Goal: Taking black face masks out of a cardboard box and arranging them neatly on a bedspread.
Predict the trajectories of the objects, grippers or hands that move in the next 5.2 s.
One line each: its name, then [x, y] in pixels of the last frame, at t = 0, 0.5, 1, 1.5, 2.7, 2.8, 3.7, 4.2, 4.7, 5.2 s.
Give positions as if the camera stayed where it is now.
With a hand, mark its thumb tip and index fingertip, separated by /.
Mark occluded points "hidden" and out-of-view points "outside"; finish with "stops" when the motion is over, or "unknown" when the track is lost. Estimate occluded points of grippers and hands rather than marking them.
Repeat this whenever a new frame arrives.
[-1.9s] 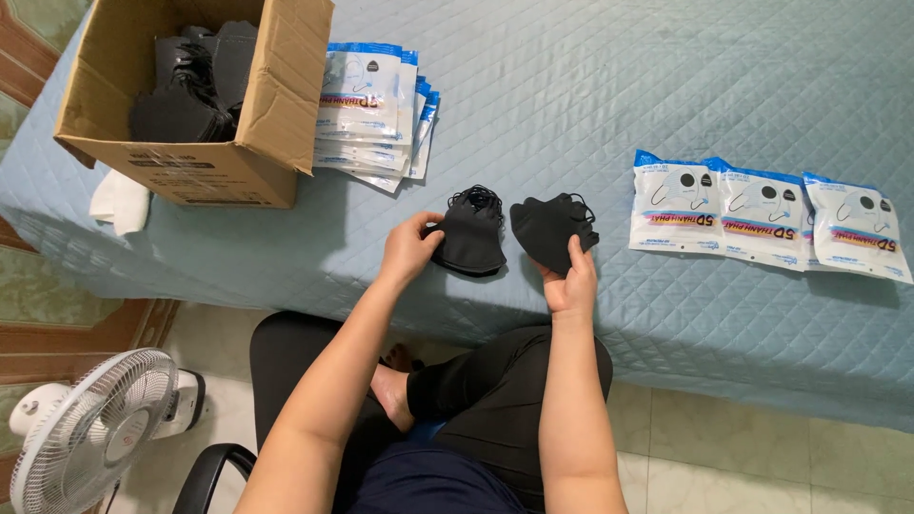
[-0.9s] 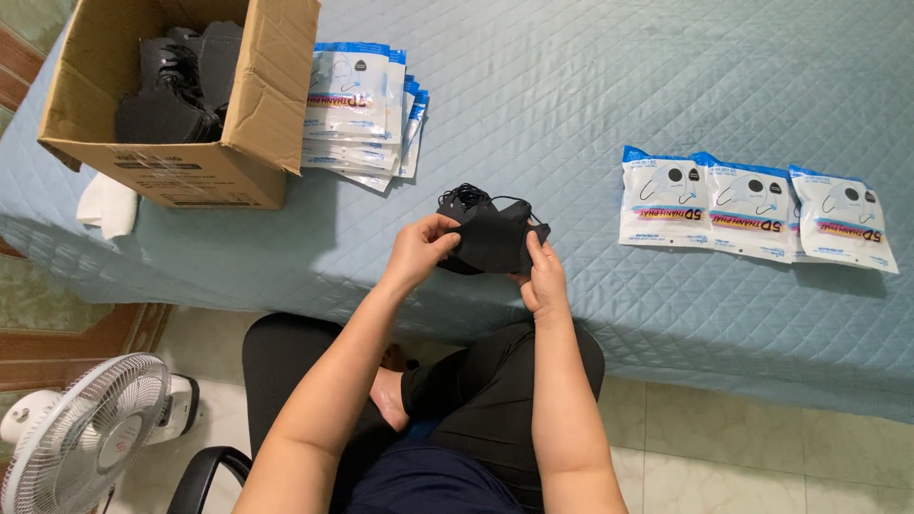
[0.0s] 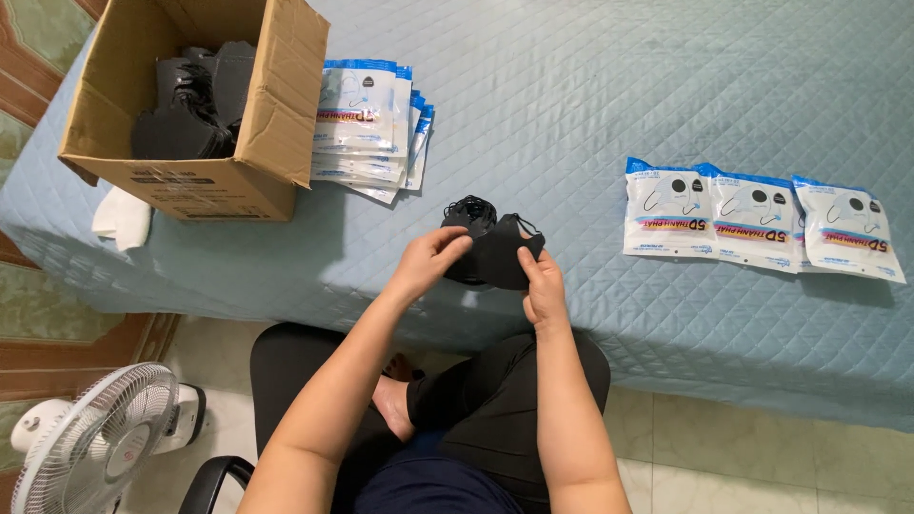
stack of black face masks: [461, 240] [461, 240] [460, 251] [474, 248] [416, 361] [412, 384] [337, 383] [404, 395] [398, 370] [387, 350]
black face mask: [501, 253] [464, 244] hidden hidden hidden hidden hidden hidden hidden hidden
left hand: [464, 246]/[464, 234] [436, 241]/[433, 226] [453, 258]/[432, 240] [463, 267]/[455, 249] [417, 367]/[420, 350] [415, 387]/[417, 368] [354, 365]/[352, 349] [419, 389]/[409, 371] [421, 360]/[423, 319] [418, 347]/[423, 320]
right hand: [522, 244]/[520, 238] [508, 249]/[507, 240] [479, 272]/[491, 246] [470, 270]/[492, 240] [418, 348]/[441, 285] [418, 377]/[425, 314] [450, 362]/[478, 307] [442, 364]/[451, 322] [433, 344]/[428, 326] [428, 321]/[419, 322]

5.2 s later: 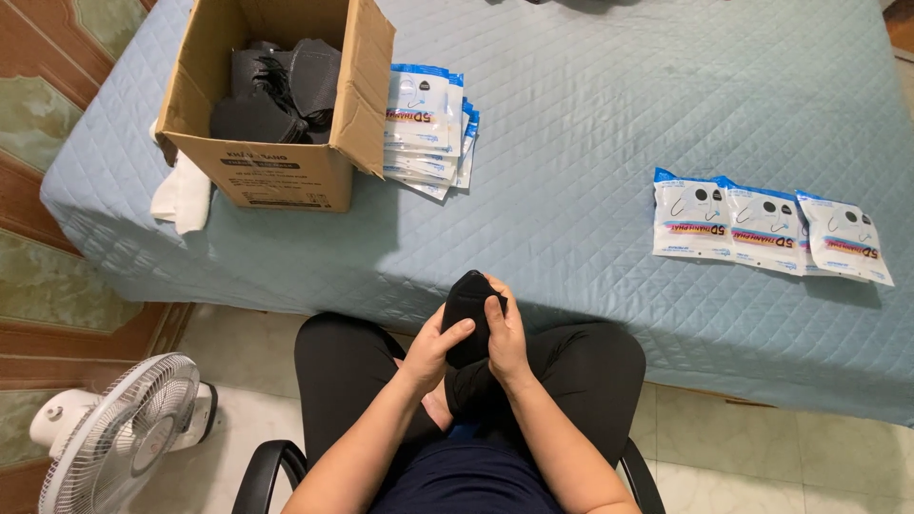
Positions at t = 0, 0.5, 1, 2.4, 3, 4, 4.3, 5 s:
stack of black face masks: [470, 311] [422, 236] [412, 225] [398, 224] [493, 249] [493, 257] stops
white and blue mask pouch: [417, 107] [417, 107] [417, 107] [567, 194] [536, 205] [538, 208] [529, 205] [514, 209]
left hand: [472, 323]/[474, 299] [430, 251]/[420, 234] [420, 231]/[406, 219] [406, 230]/[392, 218] [500, 249]/[485, 220] [504, 250]/[486, 222] [493, 240]/[480, 233] [493, 256]/[480, 251]
right hand: [492, 295]/[479, 297] [478, 241]/[475, 226] [421, 156]/[424, 120] [548, 231]/[547, 222] [512, 237]/[516, 238] [518, 231]/[524, 235] [506, 236]/[511, 241] [505, 239]/[508, 241]

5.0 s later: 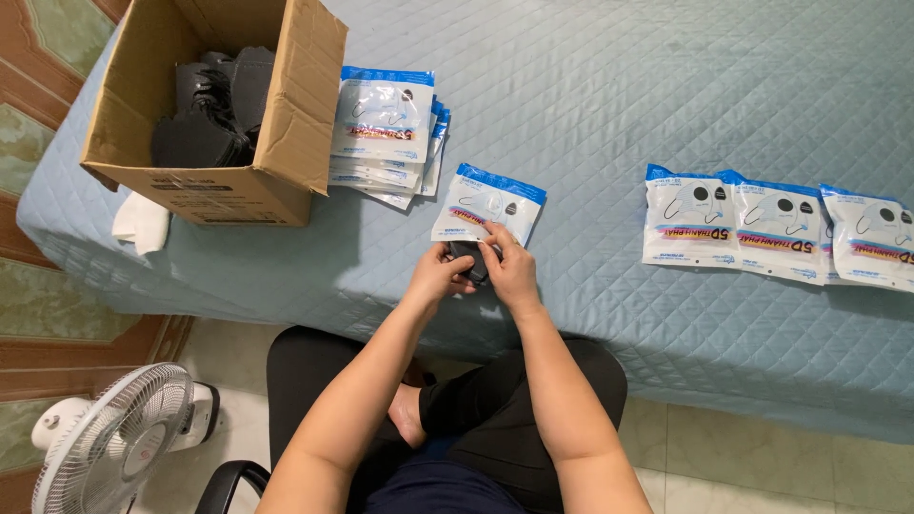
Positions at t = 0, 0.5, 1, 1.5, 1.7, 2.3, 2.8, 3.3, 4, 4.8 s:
white and blue mask pouch: [488, 210] [477, 210] [482, 210] [486, 214] [487, 218] [503, 229] [485, 267] [511, 244] [751, 214] [779, 218]
left hand: [471, 260]/[461, 253] [475, 247]/[472, 241] [476, 249]/[474, 242] [426, 241]/[408, 233] [454, 235]/[440, 228] [454, 239]/[457, 248] [438, 226]/[438, 242] [418, 228]/[425, 218] [441, 231]/[446, 226] [445, 235]/[451, 229]
right hand: [479, 243]/[483, 245] [473, 252]/[477, 247] [474, 256]/[479, 254] [520, 235]/[541, 222] [511, 249]/[533, 226] [532, 233]/[535, 227] [510, 253]/[512, 248] [541, 238]/[542, 237] [767, 231]/[775, 233] [705, 283]/[714, 281]

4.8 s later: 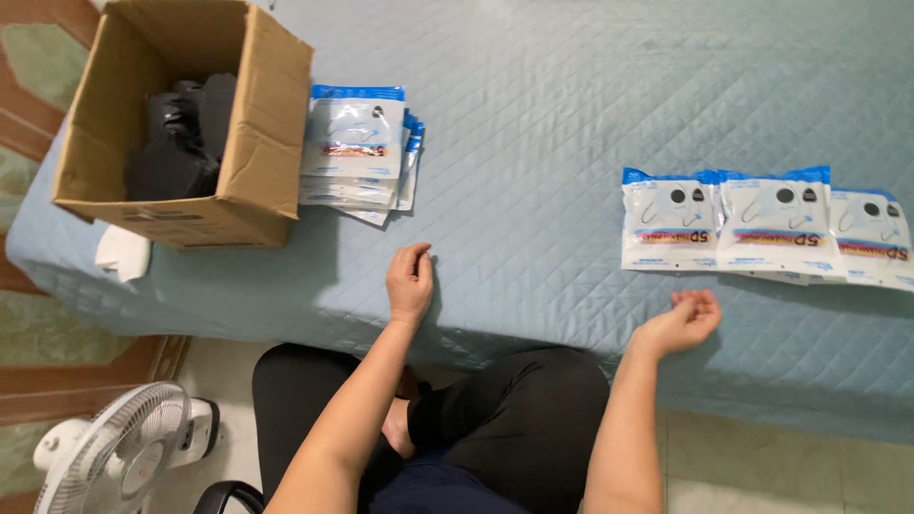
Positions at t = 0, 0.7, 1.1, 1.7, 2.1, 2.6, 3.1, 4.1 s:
bunch of black face masks: [164, 171] [164, 171] [164, 171] [164, 171] [164, 171] [163, 170] [81, 158] [279, 354]
left hand: [424, 255]/[430, 249] [456, 322]/[448, 284] [356, 310]/[369, 295] [237, 164]/[261, 162] [249, 178]/[282, 167] [222, 189]/[241, 179] [175, 168]/[178, 143] [368, 297]/[358, 265]
right hand: [691, 292]/[701, 290] [467, 270]/[483, 241] [441, 260]/[460, 231] [443, 262]/[461, 234] [443, 262]/[461, 234] [443, 263]/[460, 235] [443, 262]/[461, 233] [392, 305]/[391, 281]

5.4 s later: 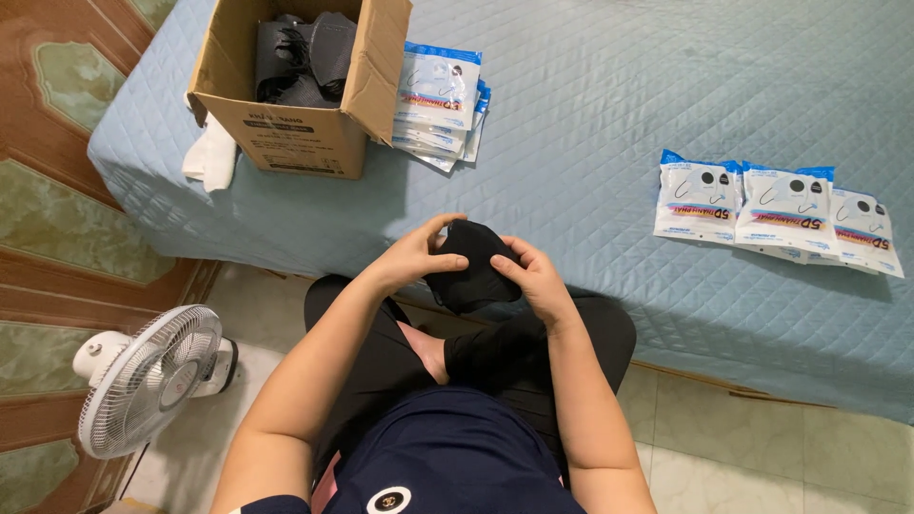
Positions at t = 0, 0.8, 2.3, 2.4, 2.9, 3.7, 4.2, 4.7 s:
bunch of black face masks: [473, 267] [526, 273] [527, 210] [530, 187] [536, 223] [538, 230] stops
left hand: [467, 262]/[461, 218] [515, 267]/[531, 258] [526, 211]/[510, 204] [522, 209]/[519, 196] [532, 257]/[546, 238] [523, 233]/[516, 200] [517, 240]/[509, 214] [513, 226]/[510, 211]
right hand: [492, 258]/[486, 243] [540, 235]/[493, 261] [557, 213]/[522, 219] [561, 215]/[516, 227] [562, 219]/[536, 220] [552, 221]/[531, 219] stops

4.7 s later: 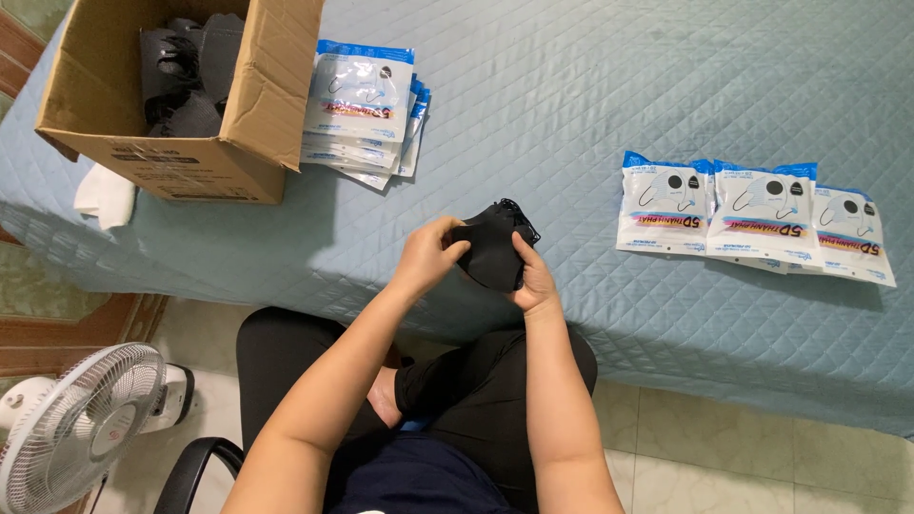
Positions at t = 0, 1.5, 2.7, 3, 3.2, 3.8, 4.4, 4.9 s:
bunch of black face masks: [494, 248] [512, 240] [504, 245] [531, 231] [531, 232] [512, 235] [502, 236] [510, 233]
black face mask: [483, 247] [436, 233] [433, 243] [433, 243] [433, 243] hidden hidden hidden
black face mask: hidden hidden [484, 238] [449, 210] [443, 230] [445, 238] stops
left hand: [468, 247]/[464, 230] [414, 236]/[408, 218] [453, 233]/[452, 224] [422, 214]/[420, 203] [414, 230]/[411, 216] [439, 256]/[421, 205] [444, 270]/[425, 199] [448, 275]/[430, 207]
right hand: [515, 238]/[500, 231] [524, 249]/[515, 229] [507, 251]/[505, 234] [535, 233]/[529, 223] [539, 231]/[532, 223] [523, 237]/[518, 227] [510, 242]/[511, 224] [518, 239]/[521, 222]

